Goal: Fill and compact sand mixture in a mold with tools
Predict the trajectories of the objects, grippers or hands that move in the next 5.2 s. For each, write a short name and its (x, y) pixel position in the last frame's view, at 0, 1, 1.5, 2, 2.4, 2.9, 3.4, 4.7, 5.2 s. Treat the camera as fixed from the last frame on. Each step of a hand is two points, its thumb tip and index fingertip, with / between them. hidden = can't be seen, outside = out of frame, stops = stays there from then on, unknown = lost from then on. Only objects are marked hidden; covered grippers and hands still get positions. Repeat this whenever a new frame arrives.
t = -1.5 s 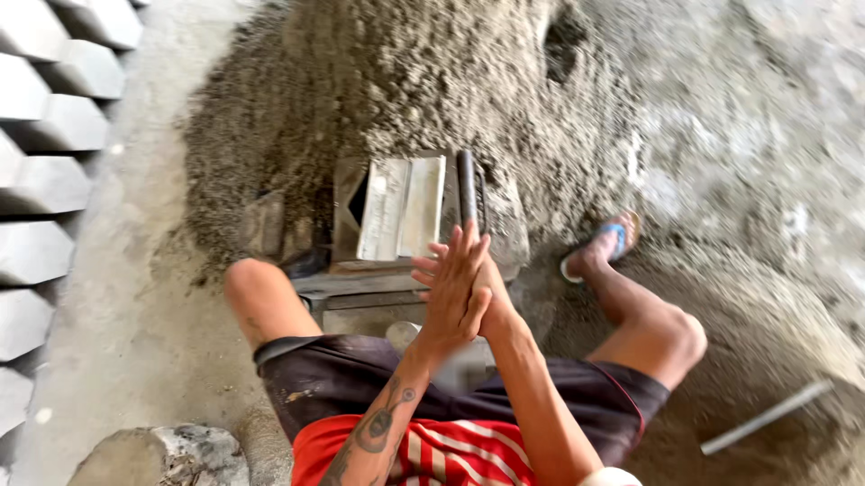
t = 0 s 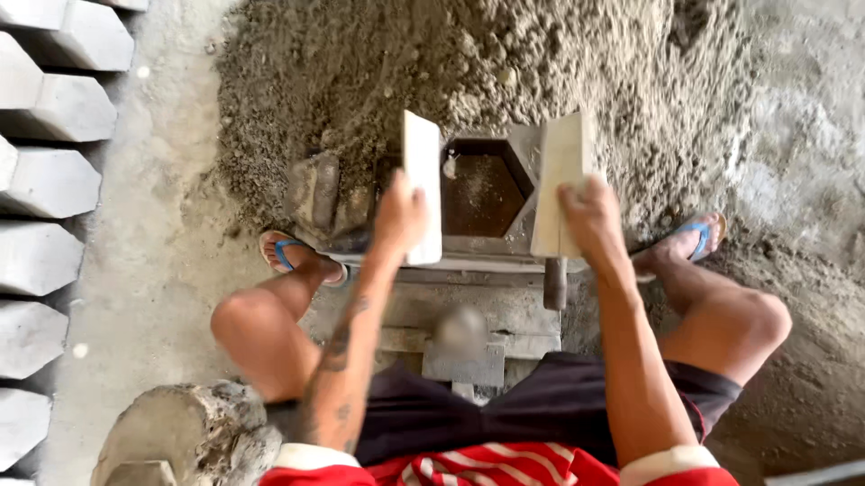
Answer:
white flat scraper board: (423, 186) (390, 202) (389, 202) (434, 171) (413, 137) (420, 11) (443, 8) (449, 142) (411, 152)
white flat scraper board: (564, 184) (576, 204) (595, 181) (535, 162) (566, 124) (549, 4) (536, 62) (503, 111) (506, 79)
left hand: (430, 199)/(411, 179) (388, 190)/(389, 191) (391, 193)/(385, 193) (436, 201)/(429, 192) (412, 138)/(398, 130) (425, 36)/(424, 46) (460, 50)/(447, 32) (442, 177)/(446, 159) (417, 179)/(409, 169)
right hand: (549, 189)/(563, 200) (582, 203)/(575, 211) (601, 183)/(590, 189) (546, 197)/(543, 198) (566, 134)/(579, 128) (540, 47)/(534, 50) (534, 87)/(533, 70) (529, 126)/(516, 127) (527, 82)/(532, 83)

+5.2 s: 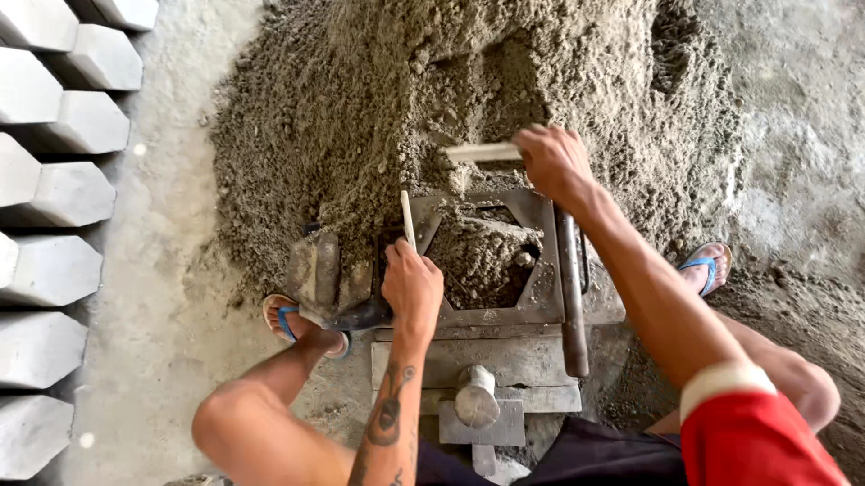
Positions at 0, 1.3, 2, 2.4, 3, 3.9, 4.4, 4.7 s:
white flat scraper board: (408, 232) (468, 233) (402, 252) (404, 247) (398, 257) (468, 211) (408, 248) (406, 248)
white flat scraper board: (497, 151) (511, 201) (547, 173) (505, 162) (478, 217) (506, 280) (492, 174) (528, 149)
left hand: (417, 260)/(408, 248) (463, 250)/(463, 228) (409, 281)/(403, 264) (409, 279)/(401, 259) (407, 293)/(397, 268) (455, 236)/(460, 214) (416, 276)/(402, 253) (415, 275)/(402, 252)
right hand: (518, 152)/(523, 154) (532, 235)/(526, 228) (555, 167)/(543, 162) (516, 162)/(508, 158) (502, 226)/(485, 214) (536, 276)/(536, 283) (522, 183)/(516, 189) (546, 183)/(551, 182)

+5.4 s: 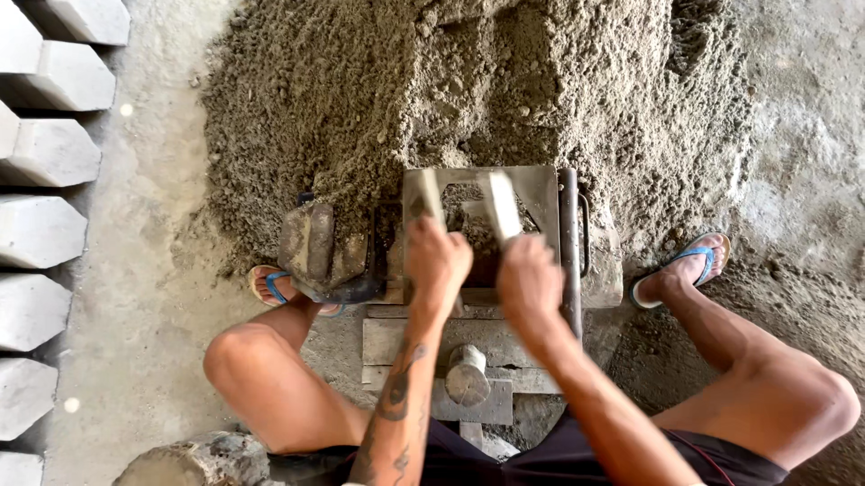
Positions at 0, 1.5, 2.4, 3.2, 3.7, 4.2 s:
white flat scraper board: (431, 209) outside stops
white flat scraper board: (503, 216) (505, 8) stops
round wooden stump: (189, 463) (189, 463) (189, 463) (189, 463) outside outside
left hand: (445, 241)/(433, 219) (440, 59)/(426, 31) (226, 397)/(193, 364) outside (149, 484)/(162, 481) (166, 469)/(132, 469)
right hand: (521, 260)/(526, 247) (515, 85)/(526, 60) (219, 362)/(207, 351) outside outside outside

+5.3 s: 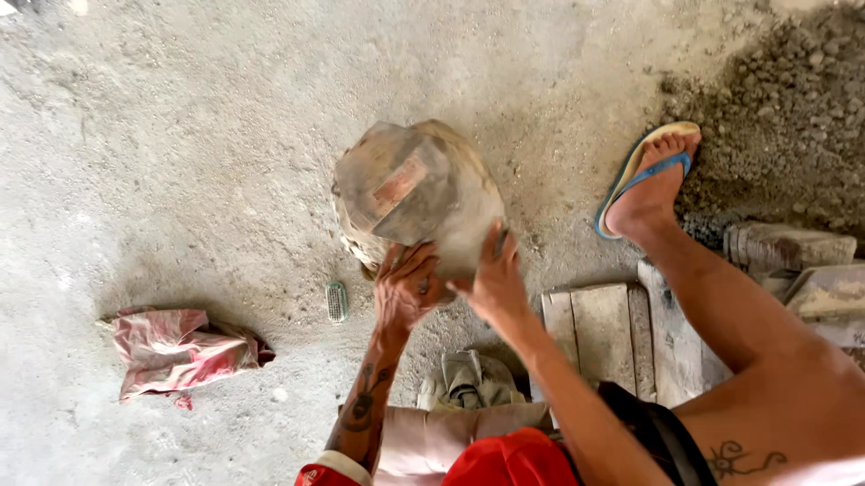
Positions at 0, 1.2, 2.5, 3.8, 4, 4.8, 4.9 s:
hexagonal press plate with handle: (397, 184) outside outside outside outside outside outside
round wooden stump: (422, 209) (450, 217) stops
left hand: (429, 270)/(439, 260) (767, 419)/(821, 393) outside outside outside outside outside
right hand: (447, 280)/(493, 220) (830, 461)/outside outside outside outside outside outside

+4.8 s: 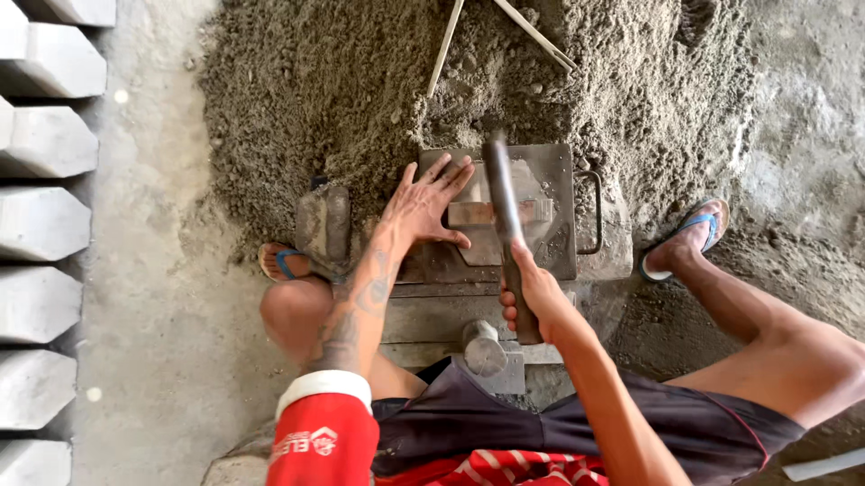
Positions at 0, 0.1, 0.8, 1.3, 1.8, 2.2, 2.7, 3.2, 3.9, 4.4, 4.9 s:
hexagonal press plate with handle: (497, 213) (496, 215) (500, 217) (492, 216) (498, 217) (497, 213) (500, 210) (494, 209) (445, 194) outside outside
dark metal rod: (512, 236) (513, 250) (501, 263) (542, 264) (504, 258) (514, 263) (601, 247) (573, 239) (572, 253) stops
left hand: (471, 253)/(471, 170) (474, 256)/(472, 173) (470, 261)/(468, 176) (469, 258)/(468, 173) (473, 258)/(470, 172) (472, 253)/(469, 169) (516, 234)/(495, 165) (508, 234)/(488, 165) (438, 215)/(424, 183) outside outside
right hand: (516, 240)/(504, 287) (518, 246)/(506, 292) (504, 268)/(495, 310) (545, 265)/(534, 310) (505, 273)/(502, 311) (515, 269)/(507, 311) (604, 250)/(583, 290) (569, 238)/(586, 240) (481, 211)/(473, 168) (203, 468)/(156, 478) outside

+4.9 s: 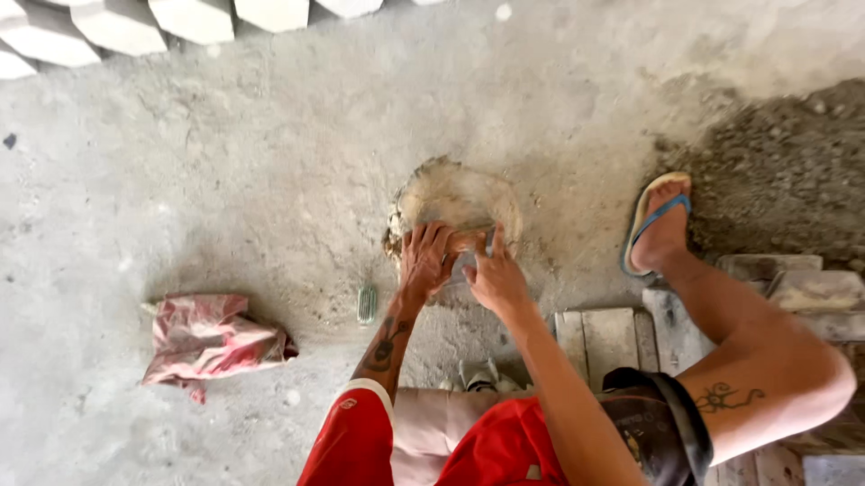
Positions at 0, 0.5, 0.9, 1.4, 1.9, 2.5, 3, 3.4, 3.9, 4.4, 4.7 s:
hexagonal press plate with handle: (459, 243) (488, 238) stops
thin rectangular metal plate: outside outside outside outside outside outside outside (849, 462) outside outside outside
left hand: (459, 252)/(452, 235) (853, 418)/outside outside outside outside outside outside outside outside outside outside
right hand: (465, 268)/(481, 237) (864, 384)/(843, 331) outside outside outside outside outside (828, 464)/(820, 473) outside outside outside/(861, 479)

